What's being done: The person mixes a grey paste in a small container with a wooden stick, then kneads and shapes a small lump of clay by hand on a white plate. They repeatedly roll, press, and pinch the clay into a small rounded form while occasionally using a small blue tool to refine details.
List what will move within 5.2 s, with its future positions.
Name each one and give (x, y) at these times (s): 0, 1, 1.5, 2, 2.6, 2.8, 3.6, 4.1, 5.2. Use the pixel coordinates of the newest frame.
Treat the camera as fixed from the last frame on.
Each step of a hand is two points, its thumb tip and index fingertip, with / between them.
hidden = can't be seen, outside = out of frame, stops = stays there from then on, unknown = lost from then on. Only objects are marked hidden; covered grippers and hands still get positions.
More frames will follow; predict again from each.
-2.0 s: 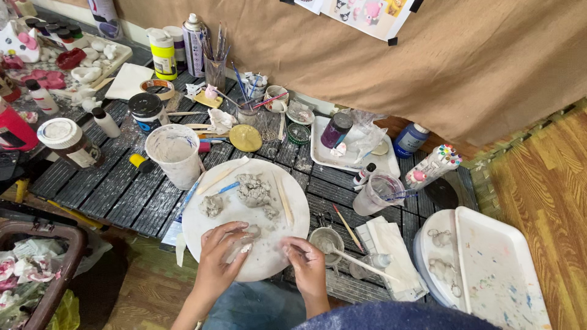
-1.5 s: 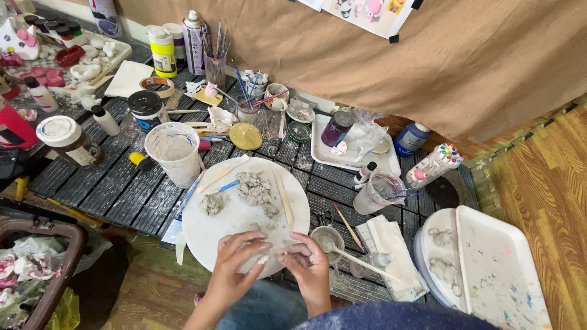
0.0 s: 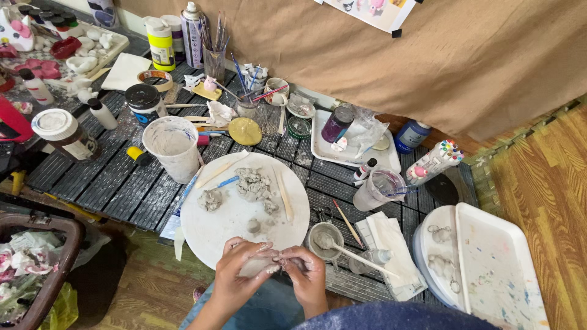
small pinch of grey clay: (278, 260) (270, 265) (287, 262) (290, 258) (285, 255) (280, 258) (277, 262) (275, 263) (278, 260)
left hand: (274, 268)/(266, 246) (265, 268)/(260, 260) (210, 211)/(207, 201) (221, 219)/(216, 202) (267, 264)/(271, 243) (272, 266)/(276, 250) (272, 263)/(273, 252) (273, 268)/(268, 256) (274, 273)/(271, 261)
right hand: (284, 261)/(283, 255) (279, 267)/(280, 256) (290, 259)/(287, 255) (288, 256)/(290, 250) (290, 255)/(289, 243) (287, 257)/(287, 251) stops

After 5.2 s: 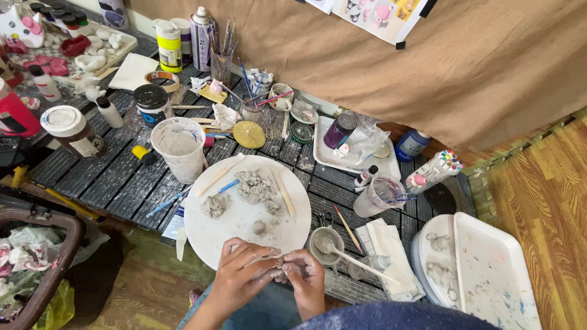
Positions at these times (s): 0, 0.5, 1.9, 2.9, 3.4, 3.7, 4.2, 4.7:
small rounded grey clay figure: (259, 226) (259, 226) (259, 226) (259, 226) (259, 226) (261, 226) (235, 240) (95, 259)
small pinch of grey clay: (279, 262) (279, 263) (278, 269) (283, 267) (283, 251) (285, 251) (287, 256) hidden
left hand: (275, 275)/(272, 263) (269, 273)/(271, 261) (268, 276)/(274, 268) (271, 277)/(275, 254) (254, 245)/(255, 216) (256, 245)/(256, 217) (244, 252)/(240, 228) (122, 262)/(102, 241)
right hand: (287, 262)/(287, 258) (282, 267)/(277, 261) (287, 270)/(279, 262) (289, 265)/(287, 258) (277, 248)/(279, 240) (279, 251)/(282, 240) (280, 256)/(281, 244) (160, 219)/(149, 209)

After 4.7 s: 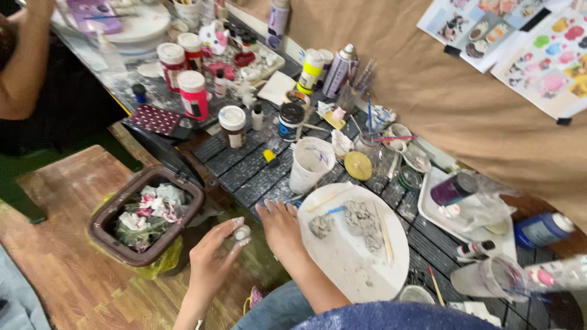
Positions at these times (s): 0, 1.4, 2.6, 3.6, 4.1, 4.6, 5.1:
small rounded grey clay figure: (241, 235) (366, 305) (374, 307) (366, 293) (334, 265) (347, 281) (351, 283)
blue needle sculpting tool: hidden (400, 325) (400, 319) (412, 291) (360, 226) stops
blue-handled paintbrush: (514, 291) (514, 291) (514, 291) (514, 291) (514, 291) (522, 282) (498, 266)
left hand: (243, 243)/(237, 222) (350, 311)/(354, 293) (356, 317)/(363, 304) (352, 299)/(355, 284) (323, 273)/(325, 252) (337, 286)/(341, 266) (339, 289)/(344, 268)
right hand: (269, 216)/(263, 205) (386, 319)/(391, 316) (387, 314)/(390, 311) (389, 283)/(392, 274) (379, 260)/(387, 250) (538, 288)/(550, 296) (489, 264)/(493, 263)

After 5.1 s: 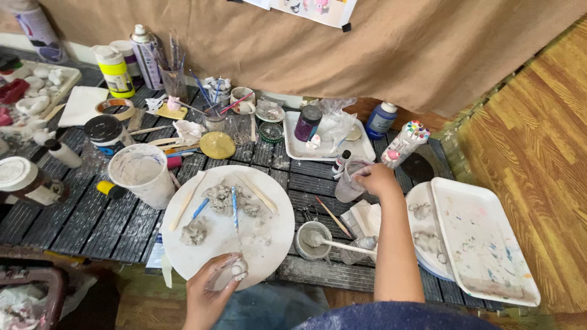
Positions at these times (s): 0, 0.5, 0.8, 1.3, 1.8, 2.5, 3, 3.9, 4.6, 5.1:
small rounded grey clay figure: (238, 270) (234, 268) (232, 266) (234, 268) (229, 270) (204, 261) (240, 257) (246, 263) (250, 265) (251, 267)
small pinch of grey clay: hidden hidden hidden hidden hidden hidden (271, 254) (271, 265) (264, 264) (263, 263)
blue-handled paintbrush: (362, 174) (375, 223) (299, 248) (299, 249) (373, 177) stops
left hand: (239, 278)/(233, 256) (236, 276)/(230, 256) (234, 274)/(228, 255) (236, 276)/(229, 255) (231, 278)/(225, 256) (207, 272)/(198, 251) (242, 268)/(239, 245) (247, 274)/(244, 252) (246, 277)/(246, 255) (247, 279)/(247, 256)
right hand: (354, 177)/(358, 174) (379, 213)/(364, 215) (337, 235)/(326, 239) (336, 233)/(324, 238) (406, 185)/(401, 184) (262, 249)/(260, 238) (281, 247)/(268, 244) (270, 258)/(269, 257) (265, 267)/(264, 257) (266, 267)/(263, 259)

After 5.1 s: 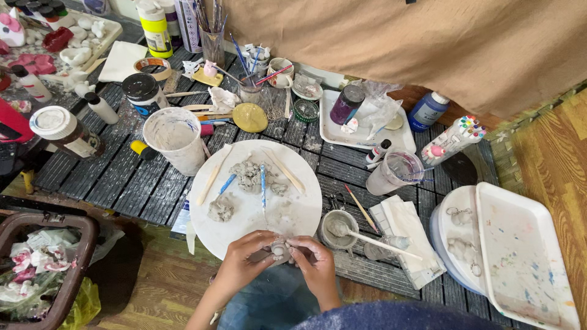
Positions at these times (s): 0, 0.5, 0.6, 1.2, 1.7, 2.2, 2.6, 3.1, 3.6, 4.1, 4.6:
left hand: (273, 260)/(275, 238) (272, 260)/(274, 238) (273, 260)/(275, 237) (278, 254)/(277, 233) (278, 248)/(278, 228) (276, 252)/(277, 230) (277, 252)/(276, 232) (277, 256)/(278, 234) (275, 259)/(277, 237) (274, 261)/(276, 240) (274, 265)/(279, 243)
right hand: (292, 251)/(290, 242) (291, 251)/(290, 243) (294, 247)/(292, 240) (298, 235)/(299, 225) (298, 228)/(298, 222) (308, 227)/(306, 222) (297, 237)/(300, 230) (291, 247)/(288, 237) (292, 248)/(291, 239) (291, 251)/(290, 244) (293, 252)/(291, 246)

